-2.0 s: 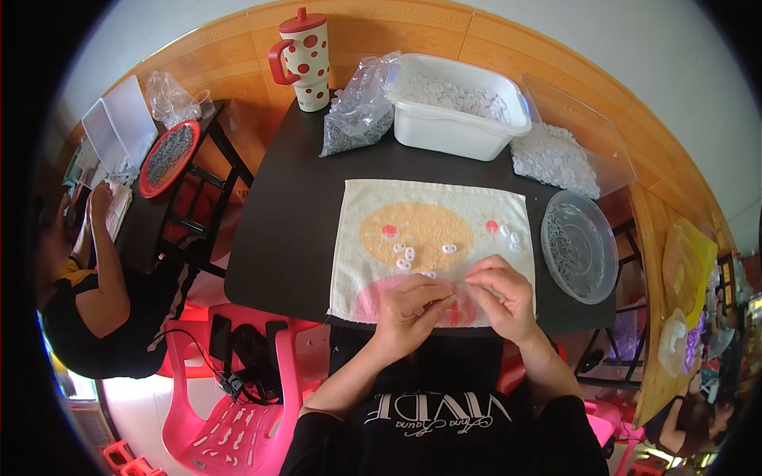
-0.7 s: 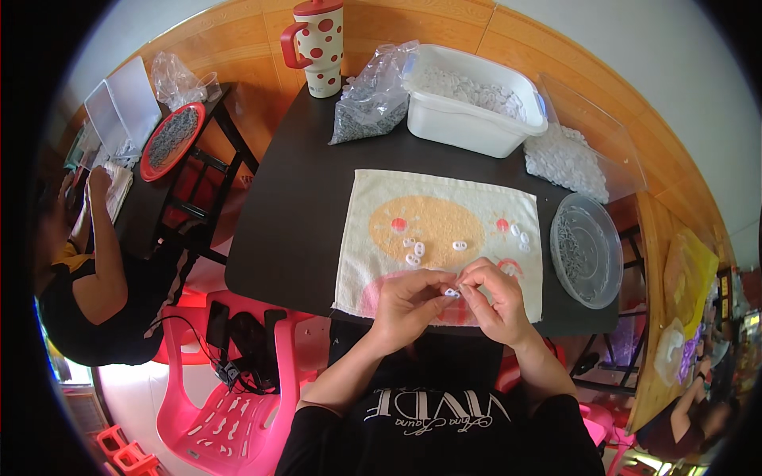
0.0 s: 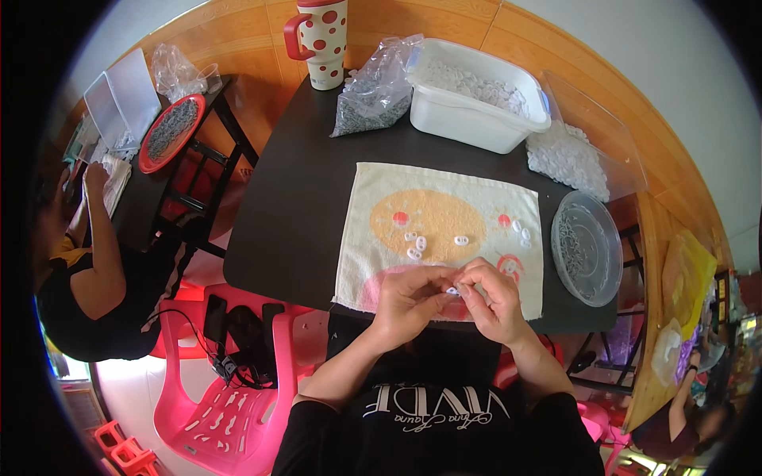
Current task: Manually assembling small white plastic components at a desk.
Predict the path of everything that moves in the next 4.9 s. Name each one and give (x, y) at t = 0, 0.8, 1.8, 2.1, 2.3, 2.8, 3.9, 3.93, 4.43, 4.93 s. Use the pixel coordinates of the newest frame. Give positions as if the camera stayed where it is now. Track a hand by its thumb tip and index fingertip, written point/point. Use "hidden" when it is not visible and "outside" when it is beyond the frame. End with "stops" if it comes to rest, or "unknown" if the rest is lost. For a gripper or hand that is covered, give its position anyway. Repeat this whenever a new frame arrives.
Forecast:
small white plastic oval cap: (462, 240) (462, 240) (466, 243) (470, 240) (468, 238) (475, 259) (454, 278) stops
right hand: (462, 287)/(464, 285) (462, 286)/(456, 283) (476, 244)/(469, 239) (481, 242)/(472, 235) (478, 238)/(470, 232) (477, 261)/(470, 256) (460, 278)/(457, 273) (460, 278)/(455, 273) (464, 285)/(457, 273) (466, 283)/(458, 278)

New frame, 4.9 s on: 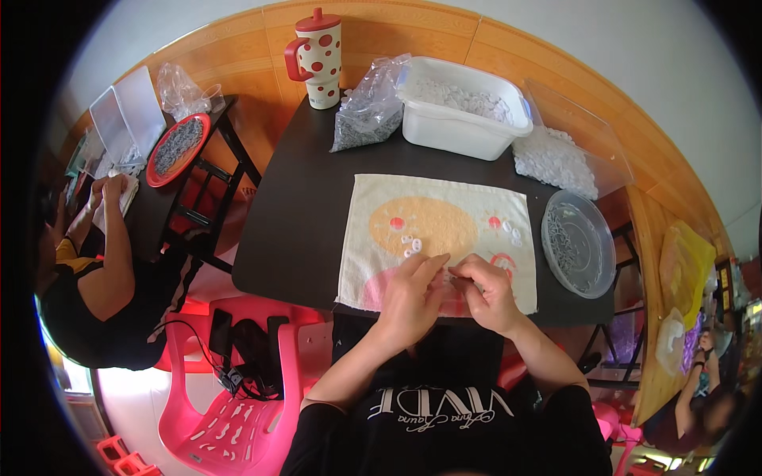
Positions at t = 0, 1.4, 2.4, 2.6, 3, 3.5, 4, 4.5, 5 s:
small white plastic base piece: (449, 276) hidden hidden hidden hidden hidden (452, 287) (451, 287) (527, 203)
small white plastic oval cap: (451, 274) hidden hidden hidden hidden hidden (452, 284) (451, 284) (527, 202)
left hand: (443, 283)/(446, 258) (430, 296)/(439, 289) (447, 293)/(455, 274) (446, 294)/(450, 277) (441, 297)/(445, 282) (448, 293)/(452, 278) (444, 291)/(452, 275) (441, 291)/(451, 279) (449, 292)/(454, 275)
right hand: (462, 280)/(453, 275) (454, 311)/(454, 303) (457, 277)/(452, 275) (453, 279)/(449, 279) (449, 284)/(450, 287) (456, 282)/(456, 285) (459, 282)/(460, 284) (457, 283)/(460, 286) (461, 279)/(461, 280)

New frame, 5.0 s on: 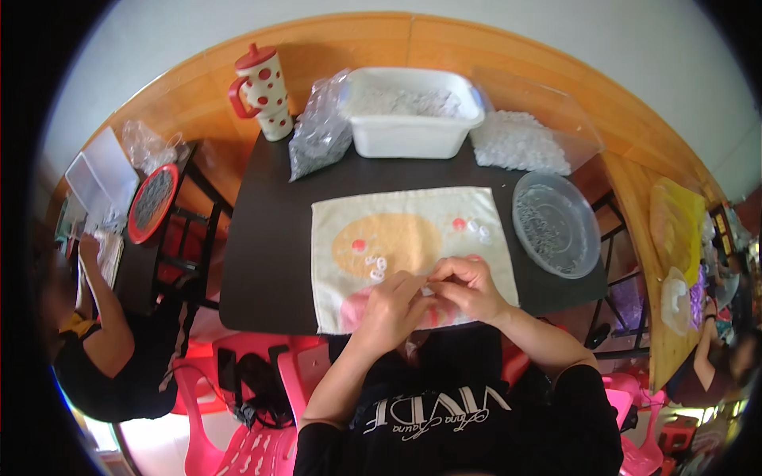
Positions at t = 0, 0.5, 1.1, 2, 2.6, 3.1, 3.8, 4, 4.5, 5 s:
small white plastic base piece: (488, 198) (540, 104) hidden hidden hidden hidden hidden hidden hidden hidden
small white plastic oval cap: (488, 196) (540, 104) hidden hidden hidden hidden hidden hidden hidden hidden
small white plastic clip piece: (370, 261) (370, 261) (370, 261) (374, 247) hidden hidden (427, 278) (428, 279) (428, 281) (427, 289)
left hand: (425, 300)/(427, 282) (418, 308)/(417, 294) (377, 298)/(369, 286) (374, 296)/(363, 281) (405, 268)/(415, 261) (407, 268)/(416, 263) (418, 280)/(423, 268) (420, 281)/(423, 271) (423, 284)/(424, 274) (429, 290)/(427, 282)
right hand: (436, 285)/(434, 287) (547, 126)/(546, 129) (411, 263)/(401, 253) (387, 250)/(382, 247) (436, 268)/(436, 266) (442, 287)/(435, 280) (435, 279)/(436, 276) (435, 280)/(436, 276) (440, 280)/(438, 276) (438, 283)/(443, 282)

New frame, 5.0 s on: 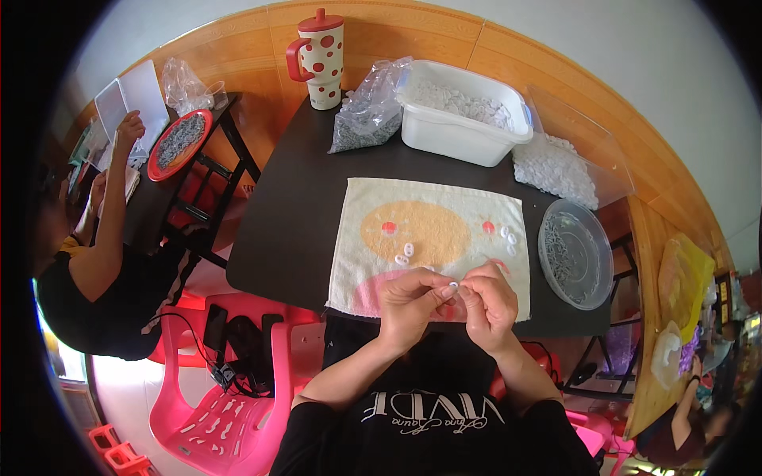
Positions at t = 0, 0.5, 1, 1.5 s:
right hand: (460, 284)/(466, 284) (464, 283)/(465, 268) (463, 279)/(460, 268) (475, 277)/(468, 262)

